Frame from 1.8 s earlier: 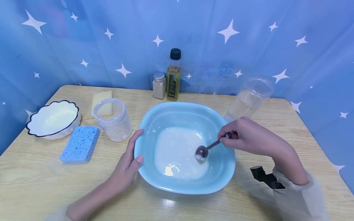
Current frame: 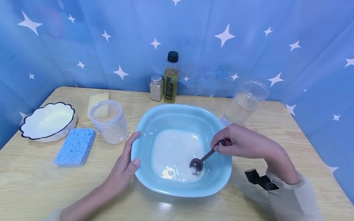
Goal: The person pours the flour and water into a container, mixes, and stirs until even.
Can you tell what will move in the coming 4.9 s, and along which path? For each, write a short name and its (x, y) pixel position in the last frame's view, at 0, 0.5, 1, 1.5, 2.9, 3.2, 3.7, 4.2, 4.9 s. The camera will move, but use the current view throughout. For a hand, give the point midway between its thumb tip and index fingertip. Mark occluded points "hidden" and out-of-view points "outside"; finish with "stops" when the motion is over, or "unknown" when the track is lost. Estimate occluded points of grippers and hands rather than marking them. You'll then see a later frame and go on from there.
dark brown measuring spoon: (205, 157) (182, 160) (190, 160) (210, 160) (183, 155) (200, 149) (191, 160) (203, 143) (178, 150)
right hand: (221, 150) (198, 156) (203, 154) (220, 153) (201, 152) (214, 147) (208, 156) (217, 142) (192, 148)

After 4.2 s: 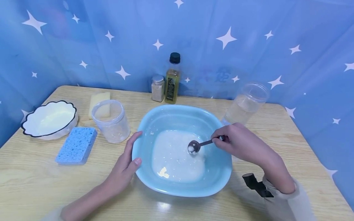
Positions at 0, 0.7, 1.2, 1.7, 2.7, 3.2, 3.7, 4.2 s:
dark brown measuring spoon: (204, 144) (179, 150) (168, 152) (191, 137) (209, 146) (201, 166) (209, 142) (200, 166)
right hand: (218, 142) (193, 148) (182, 148) (207, 137) (226, 146) (219, 160) (219, 143) (210, 162)

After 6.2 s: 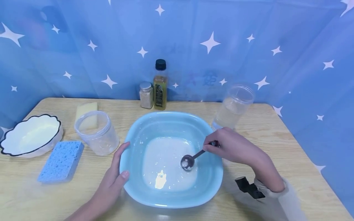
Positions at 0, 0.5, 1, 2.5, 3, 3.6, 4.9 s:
dark brown measuring spoon: (197, 155) (198, 159) (197, 161) (181, 166) (185, 174) (182, 171) (195, 167)
right hand: (207, 153) (208, 156) (207, 160) (195, 161) (198, 169) (197, 164) (207, 161)

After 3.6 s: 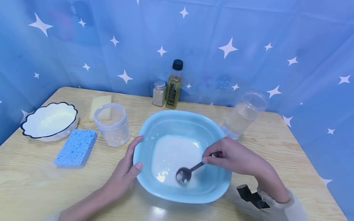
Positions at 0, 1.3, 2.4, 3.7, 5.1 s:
dark brown measuring spoon: (194, 168) (207, 166) (209, 158) (191, 160) (172, 149)
right hand: (210, 163) (219, 162) (220, 157) (201, 158) (185, 147)

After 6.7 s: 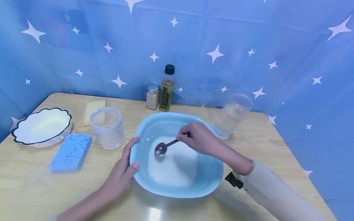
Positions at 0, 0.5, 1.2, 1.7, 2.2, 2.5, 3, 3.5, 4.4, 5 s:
dark brown measuring spoon: (170, 144) (187, 141) (188, 137) (170, 138) (169, 139) (187, 137) (203, 147) (196, 168) (200, 139) (186, 169)
right hand: (183, 140) (198, 138) (200, 135) (179, 136) (183, 136) (200, 134) (216, 142) (207, 162) (208, 138) (199, 162)

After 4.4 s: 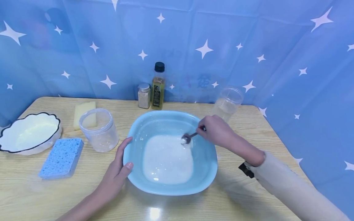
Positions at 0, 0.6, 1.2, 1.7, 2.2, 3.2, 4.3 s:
dark brown measuring spoon: (193, 135) (181, 166) (183, 138) (195, 156) (158, 156) (189, 164) (193, 152)
right hand: (201, 134) (192, 159) (193, 135) (204, 151) (169, 151) (200, 155) (204, 146)

